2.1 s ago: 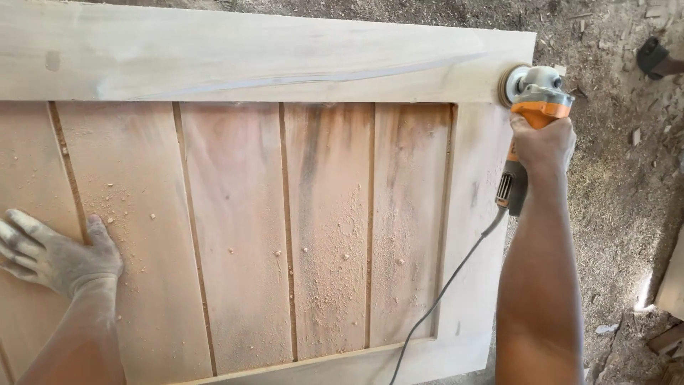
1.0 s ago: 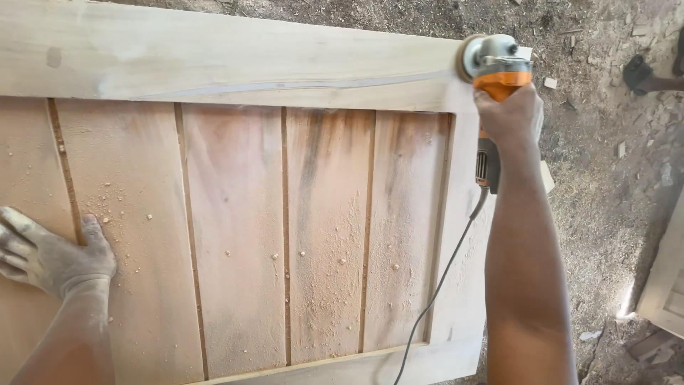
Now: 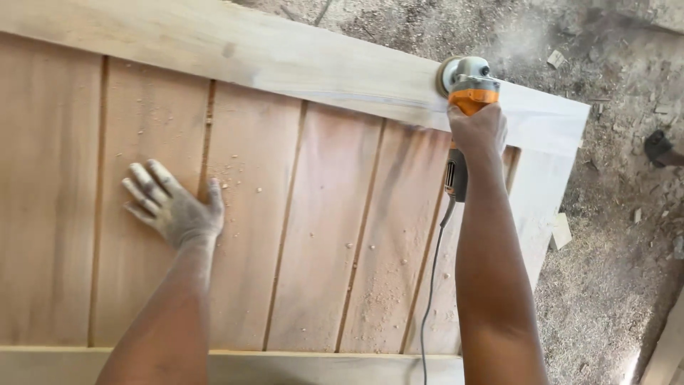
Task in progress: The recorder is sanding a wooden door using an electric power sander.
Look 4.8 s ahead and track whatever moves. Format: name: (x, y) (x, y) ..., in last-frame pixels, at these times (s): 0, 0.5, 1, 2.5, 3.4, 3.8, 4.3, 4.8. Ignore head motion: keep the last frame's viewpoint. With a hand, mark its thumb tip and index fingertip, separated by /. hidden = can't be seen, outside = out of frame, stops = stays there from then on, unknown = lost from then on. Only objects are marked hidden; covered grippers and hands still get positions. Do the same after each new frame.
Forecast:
orange and grey power sander: (472, 98) (337, 52) (364, 75) (361, 82) (464, 135) (537, 148) (582, 152) (591, 166)
left hand: (214, 179)/(145, 160) (225, 179)/(158, 156) (223, 177)/(158, 157) (224, 181)/(156, 161) (227, 183)/(161, 164) stops
right hand: (452, 108)/(473, 112) (318, 68)/(349, 66) (346, 94)/(376, 88) (345, 99)/(372, 97) (444, 147)/(475, 143) (514, 156)/(532, 157) (561, 160)/(579, 168) (566, 171)/(584, 176)

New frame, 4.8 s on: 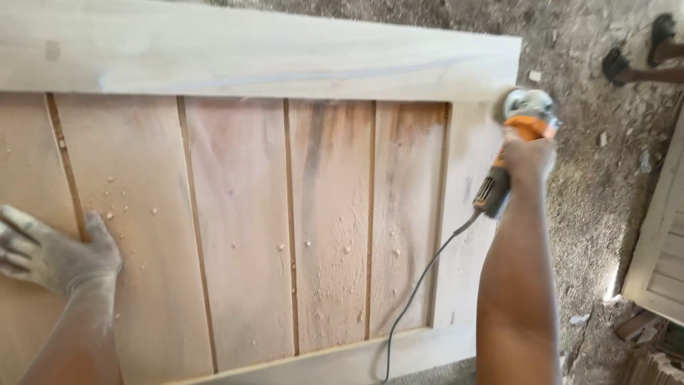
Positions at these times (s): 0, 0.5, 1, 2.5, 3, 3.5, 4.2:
orange and grey power sander: (528, 125) (512, 126) (478, 108) outside outside outside (10, 132)
left hand: (98, 215)/outside (99, 212)/outside (94, 210)/outside outside outside outside outside
right hand: (503, 134)/(524, 137) (494, 134)/(517, 140) (461, 117)/(481, 117) outside/(23, 126) outside outside outside/(42, 145)

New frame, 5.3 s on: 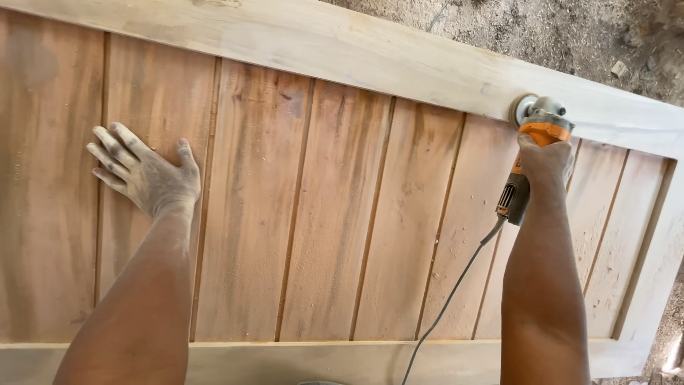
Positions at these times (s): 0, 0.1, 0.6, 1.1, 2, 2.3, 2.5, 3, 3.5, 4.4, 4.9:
orange and grey power sander: (543, 132) (530, 126) (419, 95) (292, 76) (299, 16) (302, 24) (364, 36) (452, 62) (541, 94) (387, 25) (377, 33)
left hand: (183, 145)/(109, 125) (185, 145)/(110, 125) (207, 142)/(135, 125) (204, 142)/(135, 126) (210, 142)/(142, 126) (206, 143)/(136, 126) (208, 143)/(137, 125) (203, 145)/(131, 127) (209, 153)/(138, 134) (236, 141)/(168, 123) (236, 141)/(169, 123)
right hand: (518, 137)/(537, 143) (508, 131)/(529, 137) (398, 106)/(428, 107) (285, 98)/(316, 84) (286, 41)/(319, 28) (295, 52)/(325, 38) (344, 58)/(376, 51) (432, 77)/(453, 77) (519, 104)/(542, 112) (369, 49)/(395, 44) (361, 59)/(392, 46)

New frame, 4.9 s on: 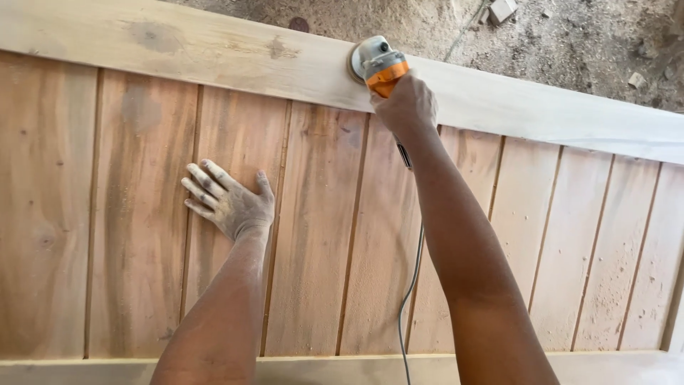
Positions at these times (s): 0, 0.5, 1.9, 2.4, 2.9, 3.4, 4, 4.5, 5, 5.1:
orange and grey power sander: (387, 75) (495, 102) (359, 79) (475, 100) (560, 128) (431, 91) (417, 103) (520, 130) (508, 136) (481, 124)
left hand: (259, 175)/(200, 162) (253, 178)/(194, 164) (248, 173)/(187, 161) (249, 175)/(190, 162) (249, 175)/(190, 162) (248, 171)/(187, 159) stops
right hand: (373, 99)/(401, 85) (477, 120)/(503, 117) (350, 101)/(378, 85) (458, 119)/(484, 114) (535, 138)/(560, 145) (413, 109)/(436, 110) (402, 124)/(428, 113) (499, 140)/(525, 139) (490, 145)/(516, 149) (464, 137)/(492, 137)

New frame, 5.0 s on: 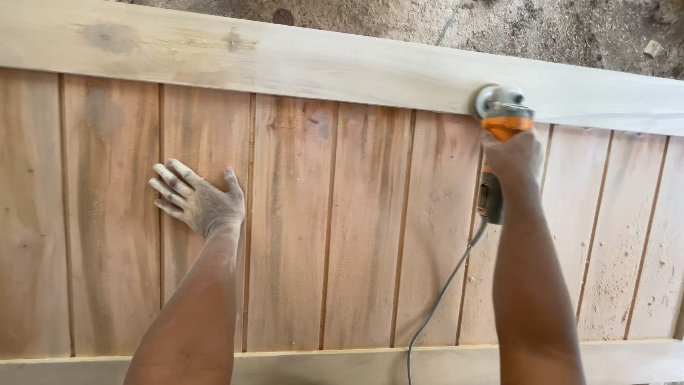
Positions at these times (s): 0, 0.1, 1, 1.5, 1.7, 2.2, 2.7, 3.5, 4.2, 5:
orange and grey power sander: (506, 125) (475, 113) (431, 114) (528, 132) (544, 132) (446, 114) (268, 94) (186, 63) (121, 69) (218, 91)
left hand: (229, 172)/(165, 160) (228, 171)/(166, 159) (223, 171)/(160, 160) (220, 173)/(156, 161) (219, 174)/(154, 164) (235, 137)/(171, 115) (110, 118)/(65, 78) (44, 154)/(32, 136) (56, 155)/(22, 121) (57, 157)/(25, 125)
right hand: (486, 135)/(514, 139) (457, 128)/(487, 126) (416, 133)/(448, 123) (505, 142)/(537, 143) (520, 142)/(547, 147) (422, 127)/(458, 132) (240, 115)/(272, 121) (162, 91)/(185, 78) (105, 84)/(142, 81) (199, 104)/(226, 97)

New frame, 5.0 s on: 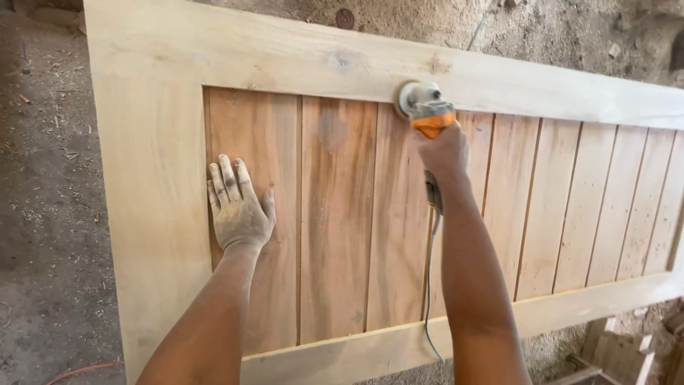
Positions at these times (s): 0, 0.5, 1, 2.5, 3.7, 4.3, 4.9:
orange and grey power sander: (433, 121) (499, 120) (474, 123) (447, 100) (339, 69) (265, 34) (318, 62)
left hand: (270, 189)/(235, 161) (270, 190)/(235, 161) (271, 190)/(236, 160) (268, 194)/(234, 165) (261, 191)/(225, 161) (258, 191)/(223, 161) (254, 188)/(219, 159)
right hand: (413, 133)/(433, 126) (479, 126)/(490, 129) (457, 129)/(470, 119) (437, 103)/(451, 98) (328, 80)/(346, 69) (253, 64)/(271, 52) (305, 80)/(320, 71)

